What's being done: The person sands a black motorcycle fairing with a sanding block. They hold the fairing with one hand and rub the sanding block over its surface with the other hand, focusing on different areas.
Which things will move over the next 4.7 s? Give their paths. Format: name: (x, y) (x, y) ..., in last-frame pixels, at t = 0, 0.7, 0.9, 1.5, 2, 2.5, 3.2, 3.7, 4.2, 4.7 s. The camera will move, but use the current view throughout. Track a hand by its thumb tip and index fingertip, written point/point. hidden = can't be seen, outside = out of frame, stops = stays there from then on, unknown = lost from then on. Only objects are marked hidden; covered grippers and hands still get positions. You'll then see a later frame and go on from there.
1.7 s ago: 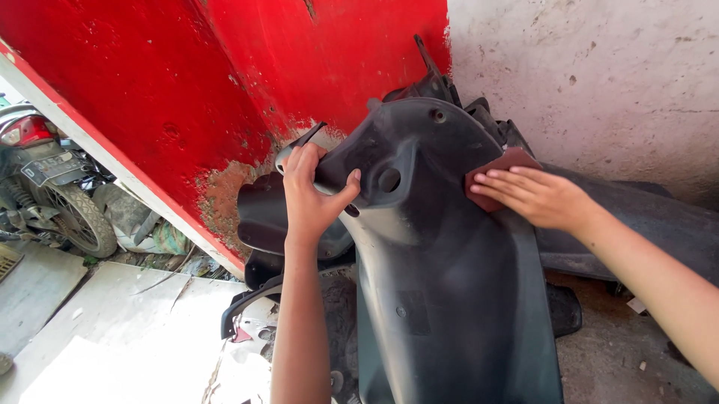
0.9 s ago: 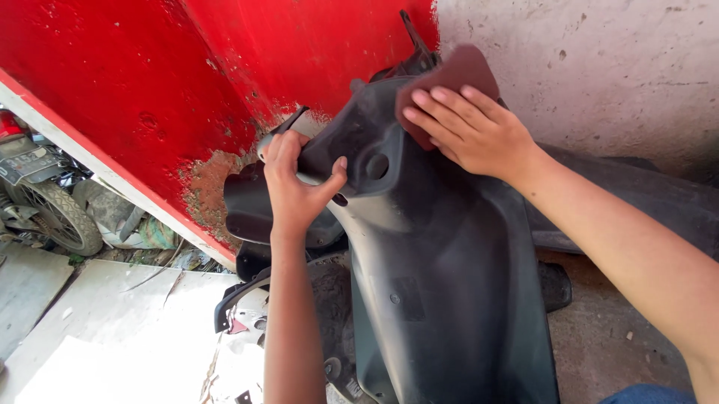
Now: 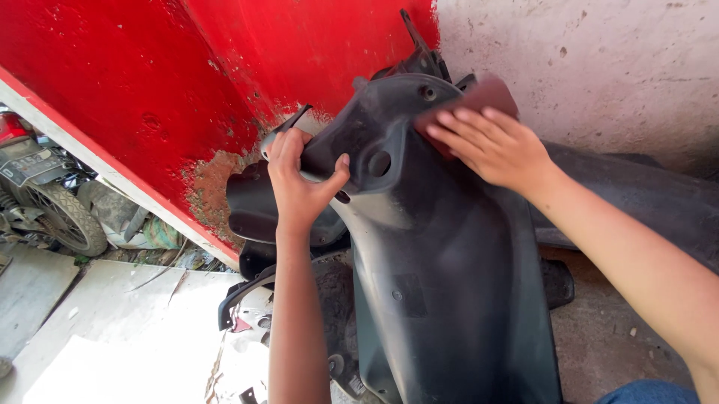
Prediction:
reddish-brown sanding pad: (466, 116) (451, 96) (492, 153) (501, 161) (494, 151) (469, 115) (469, 119) (514, 172) (536, 208) (541, 214)
right hand: (453, 145)/(431, 124) (444, 129)/(410, 110) (493, 182)/(465, 162) (492, 196)/(473, 169) (484, 189)/(465, 160) (461, 153)/(434, 128) (460, 158)/(435, 134) (492, 218)/(479, 177) (512, 252)/(507, 205) (529, 250)/(517, 212)

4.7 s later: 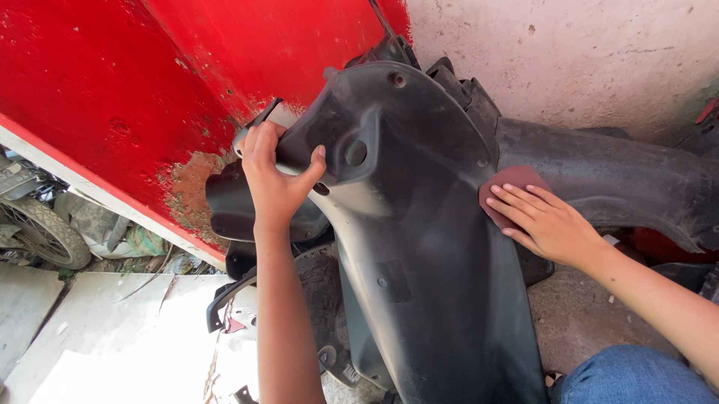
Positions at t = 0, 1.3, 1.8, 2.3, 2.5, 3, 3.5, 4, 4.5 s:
reddish-brown sanding pad: (513, 198) (510, 206) (516, 225) (504, 198) (525, 244) (489, 150) (510, 210) (500, 195) (468, 219)
right hand: (504, 234)/(491, 197) (494, 233)/(487, 196) (504, 255)/(492, 219) (490, 224)/(481, 190) (512, 279)/(500, 239) (477, 189)/(459, 159) (493, 246)/(486, 201) (480, 221)/(477, 185) (452, 250)/(447, 212)

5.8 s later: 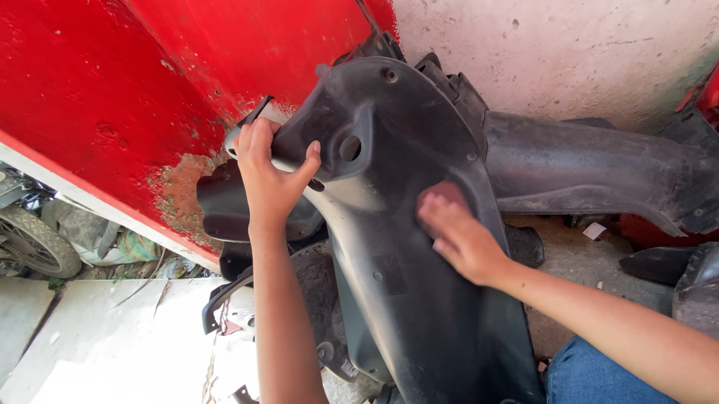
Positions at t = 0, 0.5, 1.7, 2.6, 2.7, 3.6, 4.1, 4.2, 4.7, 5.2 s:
reddish-brown sanding pad: (443, 209) (439, 209) (441, 218) (458, 206) (440, 213) (436, 209) (429, 233) (430, 232) (440, 208) (444, 209)
left hand: (316, 147)/(281, 143) (315, 147)/(279, 142) (316, 148)/(280, 142) (317, 148)/(281, 142) (315, 148)/(281, 142) (323, 147)/(290, 139) (325, 147)/(292, 140) stops
right hand: (434, 244)/(424, 207) (428, 243)/(420, 205) (433, 231)/(426, 198) (455, 205)/(461, 172) (435, 216)/(443, 186) (429, 213)/(440, 179) (421, 247)/(431, 206) (424, 240)/(433, 200) (434, 211)/(443, 180) (440, 202)/(447, 177)

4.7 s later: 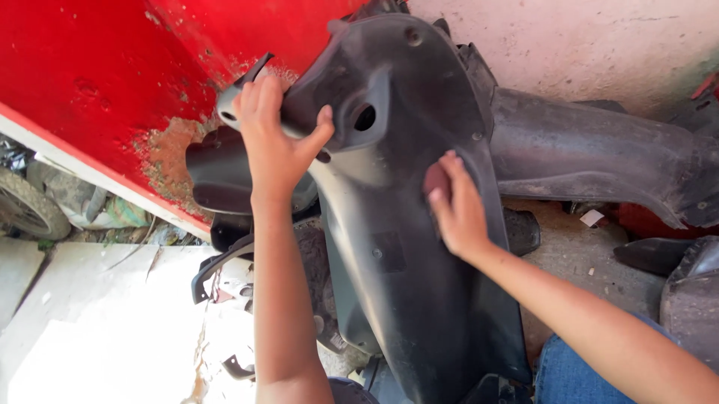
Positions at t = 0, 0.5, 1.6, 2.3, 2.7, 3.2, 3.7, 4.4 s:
black motorcycle fairing with round hole: (418, 200) (402, 202) (415, 199) (414, 199) (419, 199) (420, 199) (414, 200) (414, 197)
reddish-brown sanding pad: (440, 187) (444, 189) (424, 216) (448, 202) (451, 187) (433, 194) (422, 211) (447, 186)
right hand: (434, 191)/(447, 158) (441, 182)/(449, 156) (423, 215)/(428, 181) (448, 194)/(456, 167) (452, 179)/(459, 149) (422, 203)/(440, 162) (410, 228)/(429, 181) (437, 189)/(454, 152)

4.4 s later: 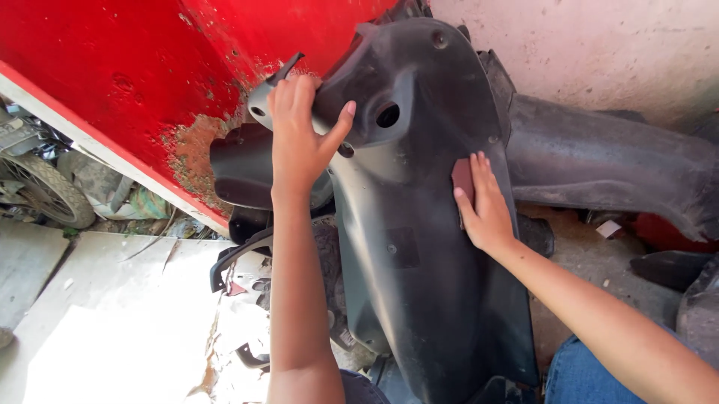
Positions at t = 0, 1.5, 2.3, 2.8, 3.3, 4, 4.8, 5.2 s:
reddish-brown sanding pad: (466, 187) (462, 191) (480, 180) (459, 197) (440, 187) (455, 194) (456, 212) (455, 219)
left hand: (354, 107)/(323, 90) (334, 98)/(309, 95) (310, 86)/(289, 104) (303, 85)/(291, 103) (305, 86)/(294, 101) (302, 85)/(292, 103) (302, 85)/(286, 102) (304, 85)/(281, 102)
right hand: (456, 191)/(475, 154) (455, 204)/(467, 163) (475, 189)/(488, 152) (442, 220)/(457, 169) (431, 205)/(439, 153) (433, 220)/(446, 169) (444, 229)/(467, 186) (446, 235)/(469, 192)

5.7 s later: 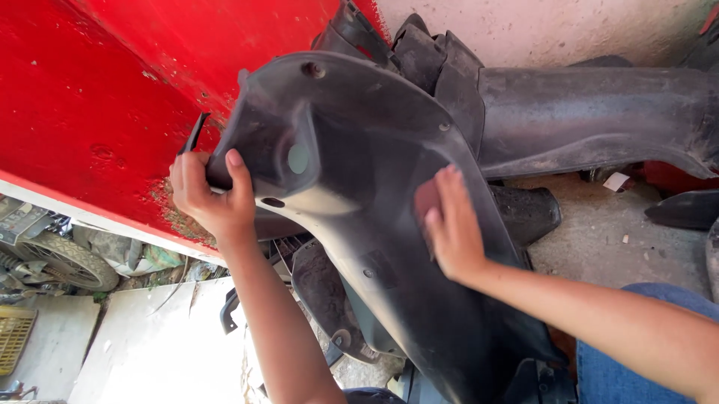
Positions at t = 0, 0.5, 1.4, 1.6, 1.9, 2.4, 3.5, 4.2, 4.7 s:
black motorcycle fairing with round hole: (385, 218) (385, 218) (375, 214) (335, 209) (320, 204) (333, 223) (338, 223) (340, 223) (344, 224)
reddish-brown sanding pad: (434, 204) (436, 206) (418, 226) (403, 248) (393, 227) (390, 258) (362, 235) (377, 209) (377, 217)
left hand: (234, 148)/(214, 167) (233, 149)/(217, 167) (228, 145)/(199, 169) (159, 169)/(138, 203) (127, 181)/(123, 224) (119, 206)/(118, 225) (141, 189)/(150, 214) (153, 183)/(157, 212) (159, 182)/(162, 214)
right hand: (430, 212)/(444, 173) (424, 221)/(452, 176) (409, 247)/(425, 194) (397, 274)/(400, 216) (384, 247)/(391, 195) (379, 293)/(376, 228) (347, 249)/(355, 200) (370, 214)/(382, 174) (373, 220)/(384, 182)

